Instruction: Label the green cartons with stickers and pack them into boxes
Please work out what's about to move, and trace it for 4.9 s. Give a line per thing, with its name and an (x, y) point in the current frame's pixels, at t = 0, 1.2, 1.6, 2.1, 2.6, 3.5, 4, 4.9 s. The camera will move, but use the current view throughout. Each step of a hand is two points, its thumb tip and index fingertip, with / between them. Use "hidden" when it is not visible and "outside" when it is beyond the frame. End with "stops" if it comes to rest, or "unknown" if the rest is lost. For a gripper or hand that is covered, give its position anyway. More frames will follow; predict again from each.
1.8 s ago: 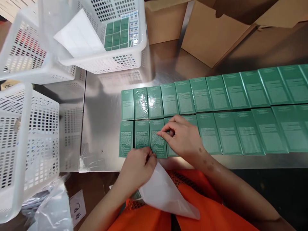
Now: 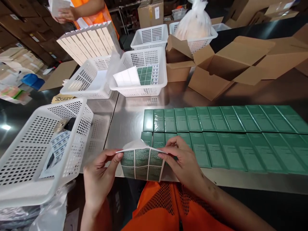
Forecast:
sheet of green stickers with white backing: (142, 162) (134, 163) (140, 159) (142, 156) (138, 162) (140, 155) (150, 166) (151, 164)
green sticker: (155, 158) (152, 123) (148, 122) (149, 123) (149, 124) (149, 120) stops
green sticker: (141, 158) (136, 152) (143, 151) (145, 149) (141, 150) (153, 133) (159, 122) (159, 124)
left hand: (120, 153)/(118, 151) (132, 123)/(139, 131) (143, 126)/(142, 133) (144, 128)/(143, 134) (144, 127)/(141, 133) (128, 115)/(132, 116) (155, 126)/(152, 133) (155, 127)/(153, 133)
right hand: (162, 151)/(156, 150) (154, 114)/(155, 117) (147, 113)/(149, 115) (150, 114)/(151, 116) (151, 115)/(150, 102) (162, 126)/(161, 129) (161, 111)/(162, 114) (160, 114)/(161, 116)

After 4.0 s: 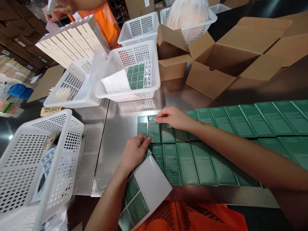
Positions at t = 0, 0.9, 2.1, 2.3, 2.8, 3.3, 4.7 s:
sheet of green stickers with white backing: (144, 191) (147, 186) (138, 173) (145, 200) (153, 184) (156, 181) hidden
two rows of green cartons: (219, 136) (219, 136) (219, 136) (219, 136) (219, 136) (219, 136) (186, 137)
green sticker: hidden hidden (143, 207) (169, 128) (168, 131) (167, 132) (163, 132)
left hand: (149, 137)/(147, 146) (150, 137)/(148, 145) (130, 140)/(129, 144) (148, 136)/(148, 146) (163, 136)/(161, 142) (163, 138)/(160, 146) unknown
right hand: (154, 120)/(156, 122) (155, 121)/(157, 123) (161, 208)/(161, 211) (175, 121)/(175, 122) (170, 120)/(170, 121) (167, 122)/(169, 124) outside

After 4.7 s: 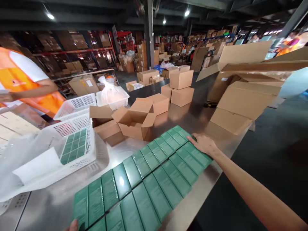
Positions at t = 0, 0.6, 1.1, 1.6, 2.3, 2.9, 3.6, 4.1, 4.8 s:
two rows of green cartons: (143, 180) (119, 196) (132, 181) stops
green sticker: (81, 210) outside outside stops
green sticker: (96, 203) (57, 223) (47, 230) stops
green sticker: (110, 193) (77, 211) (68, 215) stops
right hand: (189, 136)/(192, 138) (174, 149)/(175, 154) outside/(108, 203) outside outside outside outside outside outside

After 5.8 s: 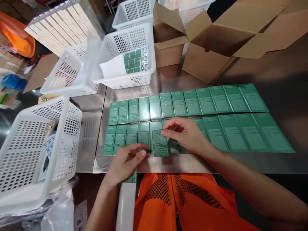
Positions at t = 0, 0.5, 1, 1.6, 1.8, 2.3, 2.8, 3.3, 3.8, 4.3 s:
sheet of green stickers with white backing: (127, 196) (140, 194) (143, 197) (136, 164) (134, 167) (129, 156) (113, 153) (133, 157) (138, 152) (133, 150)
green sticker: (160, 143) (156, 142) (157, 142) hidden hidden hidden (145, 141) stops
green sticker: hidden hidden hidden hidden hidden (135, 138) (152, 131) (149, 112) stops
left hand: (145, 149)/(147, 151) (153, 148)/(148, 158) (153, 148)/(148, 158) (111, 131)/(121, 138) (115, 128)/(126, 142) (124, 136)/(127, 136) (101, 129)/(103, 130) (138, 116)/(136, 125) (140, 117)/(138, 123) (135, 114)/(131, 123)
right hand: (161, 132)/(163, 132) (158, 130)/(160, 132) (158, 130)/(160, 128) (137, 156)/(135, 147) (141, 146)/(134, 145) (135, 148)/(130, 145) (144, 131)/(146, 134) (144, 100)/(147, 102) (146, 102)/(148, 104) (146, 105)/(149, 94)

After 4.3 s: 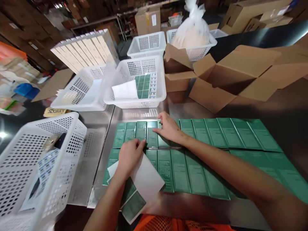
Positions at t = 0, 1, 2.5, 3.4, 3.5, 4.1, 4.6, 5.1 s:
sheet of green stickers with white backing: (139, 186) (153, 184) (135, 190) (144, 187) (146, 187) (143, 185) (153, 190) (154, 206)
green sticker: hidden (176, 197) hidden (164, 136) stops
green sticker: hidden (149, 168) (123, 166) (147, 174) (147, 175) (144, 173) (152, 162) (166, 225)
left hand: (142, 140)/(138, 151) (130, 174)/(123, 156) (120, 155)/(125, 145) (160, 142)/(159, 150) (160, 142)/(159, 150) (160, 144)/(156, 151) (142, 135)/(144, 152) (149, 143)/(148, 160)
right hand: (153, 131)/(157, 120) (175, 181)/(176, 162) unknown

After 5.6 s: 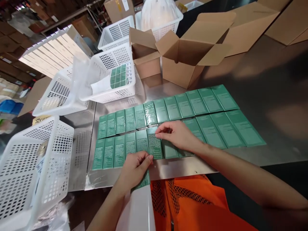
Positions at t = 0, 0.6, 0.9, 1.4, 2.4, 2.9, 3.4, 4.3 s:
sheet of green stickers with white backing: (137, 205) (142, 206) (140, 205) (135, 188) hidden hidden hidden hidden
green sticker: hidden hidden hidden (133, 157) hidden hidden (132, 119) (148, 113)
left hand: (152, 155)/(150, 166) (153, 155)/(151, 167) (152, 155)/(144, 167) (129, 136)/(129, 149) unknown
right hand: (155, 136)/(155, 136) (155, 137)/(156, 138) (158, 135)/(158, 126) (144, 153)/(139, 154) unknown

